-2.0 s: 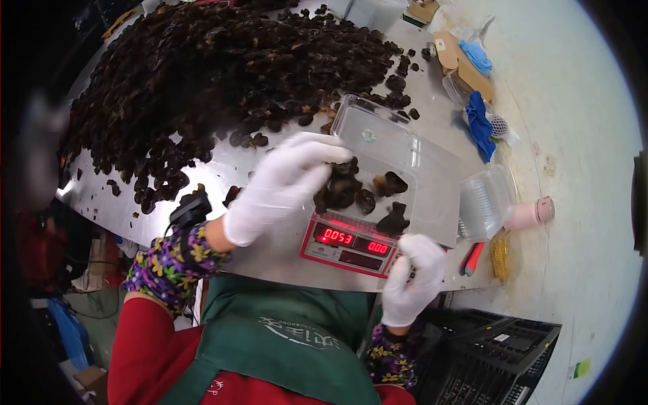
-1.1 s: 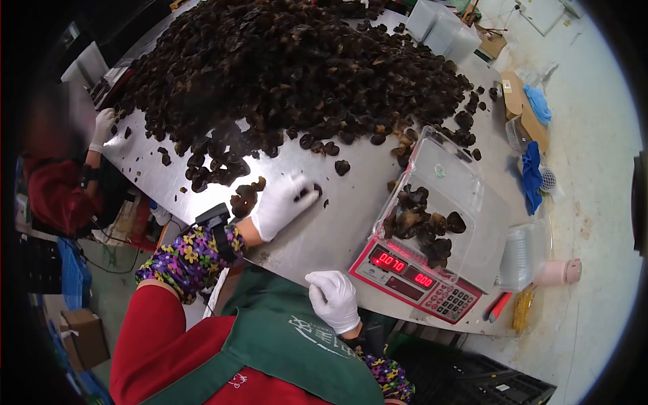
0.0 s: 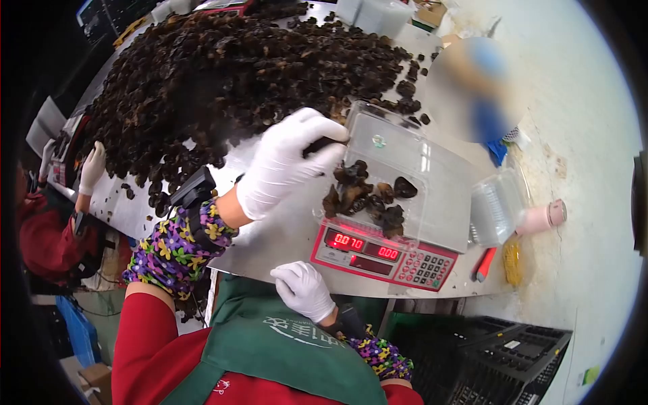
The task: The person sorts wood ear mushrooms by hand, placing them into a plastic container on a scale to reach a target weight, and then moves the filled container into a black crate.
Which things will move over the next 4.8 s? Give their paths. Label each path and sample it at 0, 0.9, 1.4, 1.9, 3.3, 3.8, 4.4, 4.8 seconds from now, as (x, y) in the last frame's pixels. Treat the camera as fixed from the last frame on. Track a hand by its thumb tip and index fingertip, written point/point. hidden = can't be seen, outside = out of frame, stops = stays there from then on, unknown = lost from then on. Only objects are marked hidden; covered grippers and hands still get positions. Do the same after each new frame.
handful of wood ear mushrooms: hidden hidden hidden hidden hidden (172, 206) (178, 198) (180, 188)
left hand: (335, 148)/(341, 136) (221, 190)/(224, 180) (202, 172)/(185, 146) (197, 161)/(195, 158) (217, 203)/(212, 168) (184, 216)/(174, 197) (185, 202)/(179, 191) (189, 186)/(188, 176)
right hand: (278, 280)/(276, 273) (280, 281)/(276, 273) (281, 277)/(274, 270) (281, 276)/(274, 268) (282, 275)/(275, 268) (282, 275)/(274, 268) (282, 275)/(274, 268) (289, 296)/(283, 286)

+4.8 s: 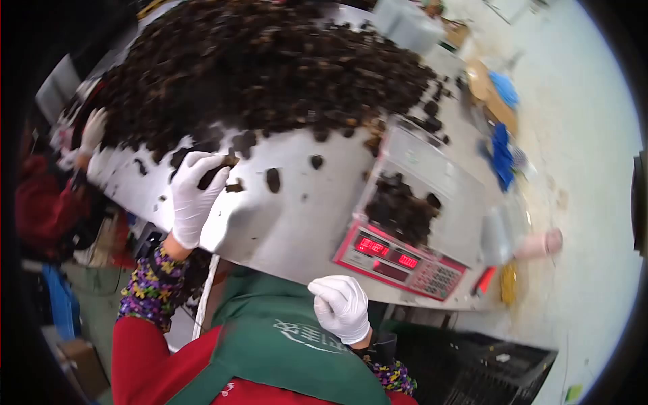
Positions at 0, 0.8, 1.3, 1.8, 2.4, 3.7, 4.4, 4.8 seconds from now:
handful of wood ear mushrooms: (214, 172) (425, 202) hidden hidden hidden hidden hidden hidden
dark wood ear mushroom: hidden hidden hidden hidden (327, 300) (291, 266) (335, 188) (304, 186)
left hand: (223, 172)/(224, 161) (429, 231)/(446, 174) (309, 252)/(315, 248) (299, 288)/(304, 285) (286, 294)/(291, 290) (288, 243)/(300, 248) (356, 188)/(362, 182) (324, 188)/(332, 178)
right hand: (317, 294)/(314, 285) (460, 271)/(466, 261) (361, 304)/(361, 299) (322, 296)/(335, 288) (327, 304)/(332, 298) (422, 310)/(413, 310) (518, 239)/(508, 234) (536, 233)/(528, 221)

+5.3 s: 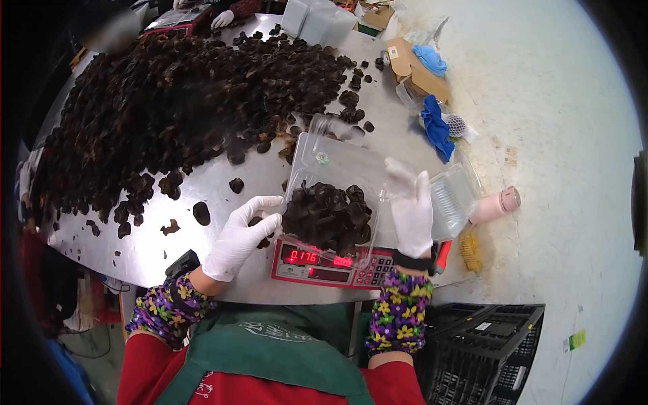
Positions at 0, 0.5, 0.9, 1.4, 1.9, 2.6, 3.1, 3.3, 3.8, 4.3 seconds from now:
clear plastic clamshell container: (329, 208) (330, 221) (331, 231) (376, 253) (435, 308) outside outside outside hidden hidden
dark wood ear mushroom: (260, 231) (257, 240) (259, 249) (288, 276) (309, 316) hidden hidden hidden (284, 284) (162, 255)
left hand: (278, 217)/(282, 204) (277, 232)/(280, 226) (280, 247)/(275, 239) (311, 275)/(308, 266) (326, 335)/(343, 315) (327, 264)/(329, 264) (347, 274)/(345, 275) (340, 273)/(341, 273) (304, 271)/(310, 271) (171, 252)/(170, 242)
right hand: (421, 172)/(397, 166) (362, 261)/(365, 248) (362, 271)/(363, 267) (416, 298)/(421, 286) (480, 346)/(487, 332) outside outside outside (555, 401)/(569, 377) (448, 217)/(452, 211)

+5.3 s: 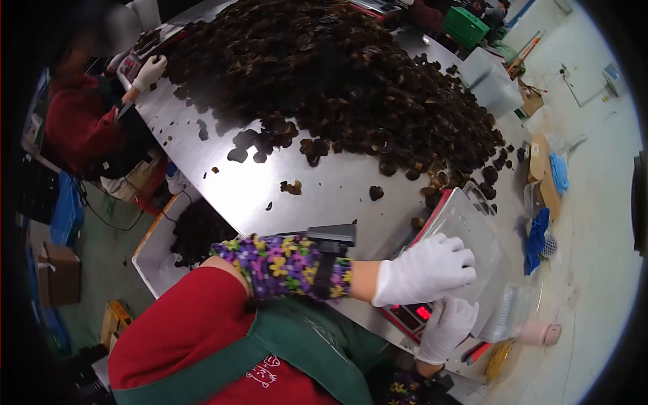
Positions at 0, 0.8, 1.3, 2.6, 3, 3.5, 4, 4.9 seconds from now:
clear plastic clamshell container: (470, 253) (457, 259) stops
large brown wood ear mushroom: hidden hidden hidden (316, 114) (316, 114) (328, 121) (296, 164) (476, 283)
left hand: (454, 286)/(463, 279) (276, 163)/(276, 149) (336, 154)/(336, 143) (256, 172)/(260, 163) (298, 158)/(302, 151) (320, 122)/(326, 121) (300, 173)/(308, 169) (328, 195)/(337, 187)
right hand: (437, 300)/(442, 302) (322, 281)/(320, 270) (319, 270)/(318, 261) (322, 267)/(322, 258) (322, 266)/(321, 258) (323, 267)/(322, 258) (320, 270)/(322, 256) (447, 299)/(467, 279)

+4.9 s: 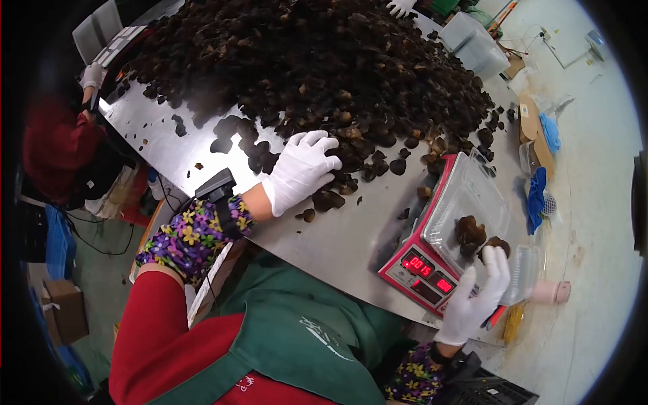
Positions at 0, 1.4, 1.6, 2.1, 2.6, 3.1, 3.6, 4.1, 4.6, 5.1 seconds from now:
dark wood ear mushroom clump: hidden hidden hidden hidden hidden (355, 144) (346, 166) (340, 256) (495, 247) (464, 231)
dark wood ear mushroom: hidden (320, 205) (335, 221) (338, 226) stops
left hand: (329, 174)/(338, 164) (281, 179)/(289, 150) (315, 182)/(326, 170) (333, 160)/(340, 150) (356, 140)/(362, 132) (339, 131)/(351, 127) (335, 155)/(348, 155) (332, 262)/(328, 247) (313, 211)/(318, 196) (334, 205)/(338, 198)
right hand: (473, 269)/(491, 246) (307, 225)/(309, 214) (333, 245)/(335, 240) (339, 251)/(346, 234) (341, 253)/(345, 237) (340, 254)/(343, 238) (340, 254)/(342, 238) (322, 272)/(352, 241) (488, 260)/(511, 236) (351, 283)/(351, 268)

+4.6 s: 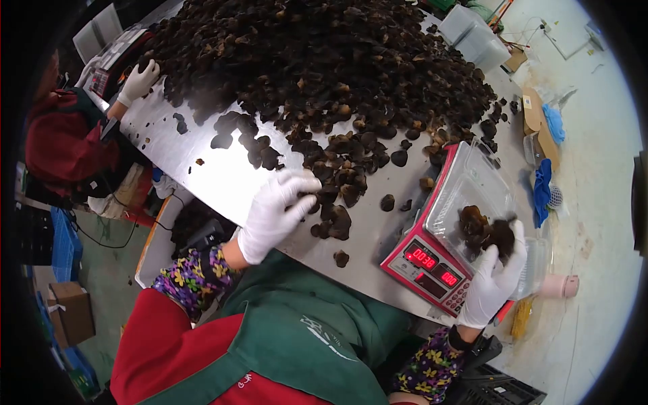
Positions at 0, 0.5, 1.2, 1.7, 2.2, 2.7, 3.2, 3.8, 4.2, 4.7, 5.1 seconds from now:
dark wood ear mushroom clump: (500, 237) (468, 220) (468, 220) (468, 220) hidden hidden hidden hidden hidden hidden hidden
dark wood ear mushroom: (337, 221) (337, 221) (328, 228) (376, 254) (495, 238) hidden hidden hidden hidden hidden hidden
handful of wood ear mushrooms: hidden hidden (285, 212) (290, 195) (377, 201) (485, 231) hidden hidden hidden hidden hidden
handful of wood ear mushrooms: hidden hidden hidden hidden hidden hidden (378, 160) (364, 146) (472, 169) (478, 203) (478, 203)
left hand: (311, 202)/(316, 187) (334, 196)/(338, 190) (295, 233)/(287, 190) (295, 213)/(300, 196) (376, 202)/(390, 189) (478, 241)/(510, 213) (373, 174)/(382, 149) (382, 132)/(383, 135) (483, 181)/(494, 164) (477, 204)/(492, 186) (362, 190)/(367, 187)
right hand: (494, 251)/(516, 224) (352, 276)/(351, 260) (314, 244)/(320, 222) (367, 259)/(379, 246) (507, 255)/(527, 241) (495, 248)/(501, 243) (511, 264)/(511, 259) (508, 274)/(508, 270) (508, 274)/(509, 268) (509, 280)/(512, 275) (511, 264)/(513, 261)

